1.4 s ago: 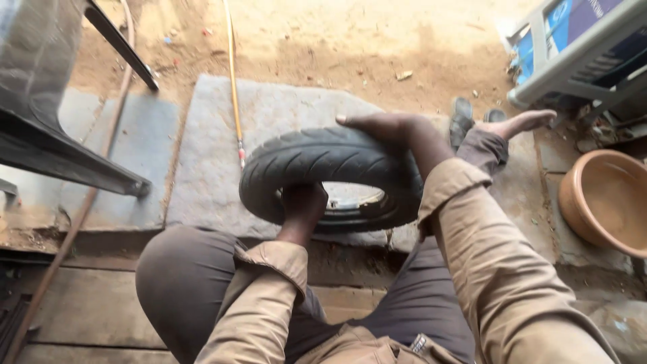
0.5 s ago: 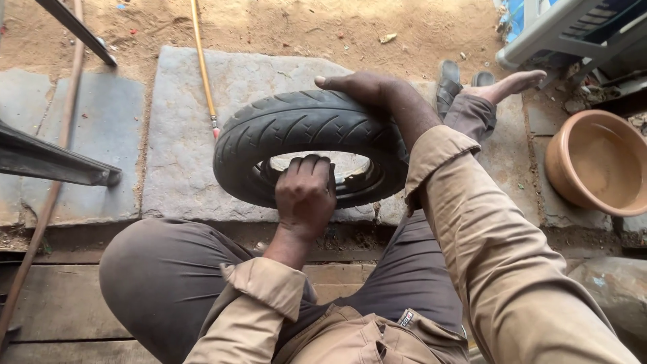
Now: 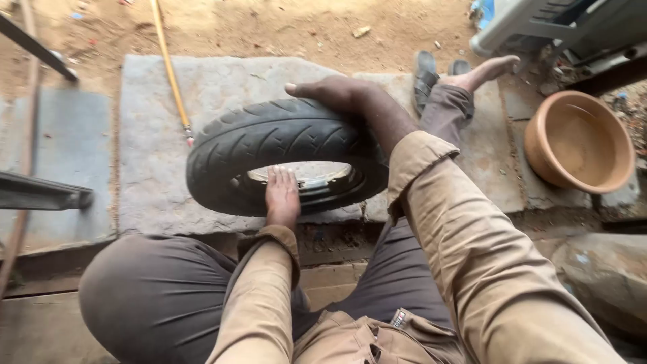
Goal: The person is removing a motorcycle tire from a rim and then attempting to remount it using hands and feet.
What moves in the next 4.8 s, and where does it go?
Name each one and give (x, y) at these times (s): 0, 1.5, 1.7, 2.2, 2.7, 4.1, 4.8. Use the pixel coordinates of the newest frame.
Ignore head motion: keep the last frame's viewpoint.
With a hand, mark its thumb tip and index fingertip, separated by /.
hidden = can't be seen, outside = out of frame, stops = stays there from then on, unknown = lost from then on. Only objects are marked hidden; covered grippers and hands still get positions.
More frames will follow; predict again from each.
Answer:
metal wheel rim: (306, 184) (288, 180) (288, 176) (292, 179) (289, 185) (303, 188) (302, 189)
left hand: (293, 191)/(292, 167) (345, 205)/(330, 161) (347, 201)/(340, 168) (342, 196)/(337, 173) (341, 198)/(318, 165) (294, 199)/(292, 178) (296, 197)/(293, 182)
right hand: (289, 87)/(305, 97) (291, 80)/(308, 99) (296, 81)/(307, 93) (290, 85)/(304, 100) (282, 92)/(299, 103) (283, 96)/(302, 107) (279, 99)/(295, 101)

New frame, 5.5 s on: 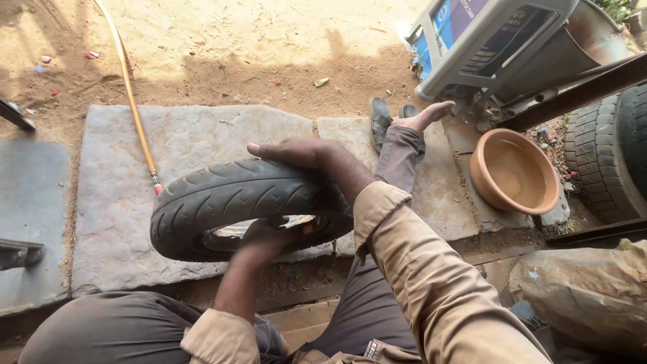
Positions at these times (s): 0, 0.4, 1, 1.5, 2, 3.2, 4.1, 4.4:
black motorcycle tire: (251, 200) (248, 202) (259, 207) (253, 206) (256, 192) (265, 197) stops
metal wheel rim: (248, 233) (237, 232) (264, 231) (257, 235) (253, 225) hidden hidden hidden
left hand: (308, 228)/(292, 214) (309, 232)/(292, 247) (239, 174)/(231, 162) (246, 181)/(234, 195) (246, 163)/(239, 176) (259, 173)/(263, 188) stops
right hand: (252, 149)/(268, 163) (246, 150)/(265, 165) (257, 152)/(269, 165) (257, 146)/(268, 161) (355, 133)/(355, 123) (280, 203)/(276, 194) (323, 231)/(307, 227) (303, 198)/(285, 196)

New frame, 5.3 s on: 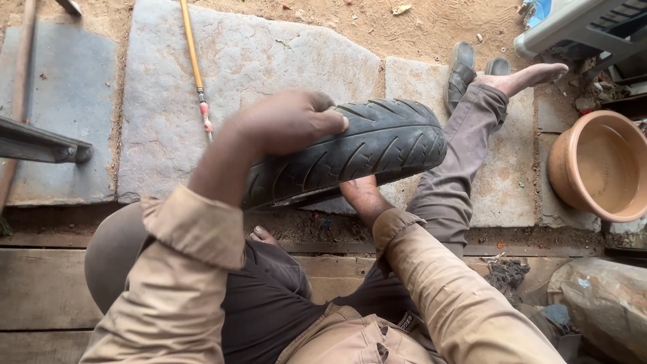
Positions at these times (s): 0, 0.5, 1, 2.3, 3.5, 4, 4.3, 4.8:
black motorcycle tire: (344, 152) (363, 156) (349, 150) (342, 154) (339, 150) (337, 145) stops
metal wheel rim: (313, 196) (318, 192) (323, 188) (334, 191) (317, 186) (319, 185) (332, 201) (334, 202)
left hand: (346, 127)/(332, 122) (376, 173)/(337, 133) (350, 154)/(335, 133) (324, 144)/(323, 134) (323, 138)/(321, 127) (329, 141)/(322, 128) (329, 137)/(322, 125) (330, 135)/(325, 125)
right hand: (364, 150)/(350, 139) (349, 147)/(338, 136) (349, 152)/(341, 145) (336, 236)/(341, 225) (325, 199)/(327, 180) (331, 183)/(330, 178) (328, 193)/(329, 185) (317, 197)/(324, 180)

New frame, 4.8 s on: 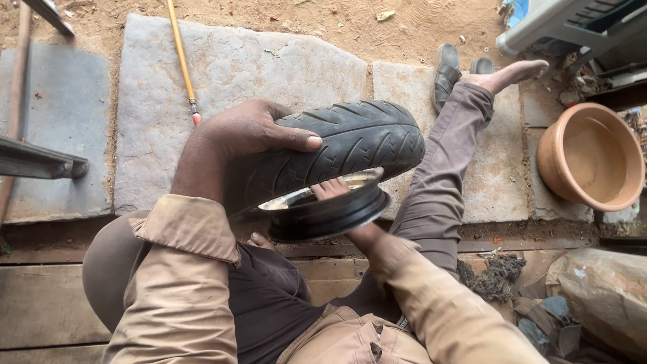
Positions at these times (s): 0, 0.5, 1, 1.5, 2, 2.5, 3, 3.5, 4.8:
black motorcycle tire: (326, 152) (326, 157) (325, 158) (315, 159) (312, 164) (321, 166) (325, 165) (325, 171) (330, 171)
metal wheel rim: (328, 210) (330, 202) (323, 194) (323, 188) (310, 198) (313, 197) (320, 203) (318, 207) (313, 211)
left hand: (314, 143)/(310, 134) (324, 147)/(312, 138) (321, 152)/(314, 149) (318, 135)/(312, 136) (298, 128)/(305, 139) (308, 134)/(310, 149) (315, 138)/(322, 144) (311, 143)/(315, 150) (315, 145)/(319, 145)
right hand: (310, 206)/(316, 189) (306, 225)/(296, 204) (309, 196)/(295, 194) (302, 199)/(294, 199) (308, 214)/(310, 208) (316, 198)/(305, 187) (345, 201)/(340, 200) (340, 192)/(340, 196) (334, 194)/(340, 208)

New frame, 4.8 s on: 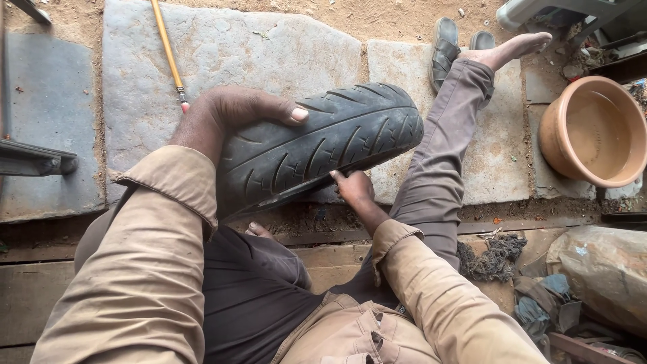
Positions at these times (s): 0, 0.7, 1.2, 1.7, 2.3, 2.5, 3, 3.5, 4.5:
black motorcycle tire: (319, 145) (319, 145) (319, 147) (319, 145) (317, 143) (318, 144) (315, 144) (316, 144) (311, 126)
metal wheel rim: (308, 190) (307, 190) (306, 194) (306, 192) (302, 190) (301, 190) (299, 193) (306, 184) (323, 164)
left hand: (301, 117)/(308, 119) (302, 116)/(311, 122) (299, 119)/(309, 124) (298, 119)/(305, 121) (296, 118)/(306, 121) (295, 117)/(303, 120) (301, 121)/(302, 128) (325, 151)/(344, 85) (334, 150)/(295, 84)
right hand: (332, 173)/(339, 187) (322, 189)/(335, 174) (356, 161)/(330, 172) (350, 162)/(343, 170) (325, 177)/(329, 177) (315, 186)/(326, 185) (313, 185)/(325, 190) (309, 179)/(307, 170) (314, 187)/(314, 163)

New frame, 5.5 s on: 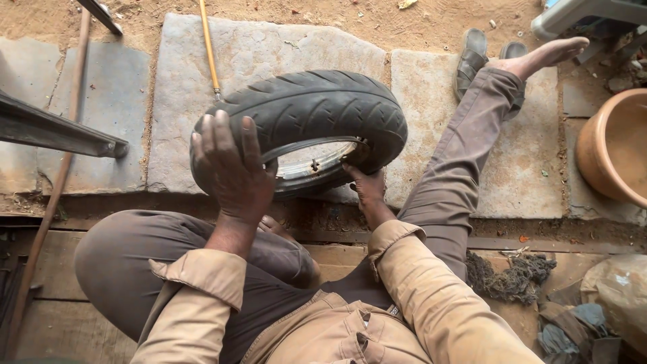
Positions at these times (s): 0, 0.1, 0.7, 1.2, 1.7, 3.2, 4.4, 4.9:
black motorcycle tire: (300, 123) (301, 124) (309, 118) (313, 126) (308, 129) (326, 135) (305, 125) (303, 145)
metal wheel rim: (311, 167) (311, 168) (317, 165) (317, 164) (314, 168) (330, 173) (314, 159) hidden
left hand: (279, 143)/(244, 119) (276, 142)/(242, 119) (282, 135)/(268, 98) (272, 153)/(200, 132) (265, 165)/(197, 160) (296, 161)/(269, 171) (294, 154)/(280, 174) (307, 165)/(312, 172)
right hand: (345, 167)/(360, 158) (344, 167)/(360, 158) (352, 169)/(378, 166) (355, 172)/(385, 169) (354, 175)/(384, 170) (382, 163)/(437, 152) (367, 125)/(367, 76) (338, 110)/(340, 113)

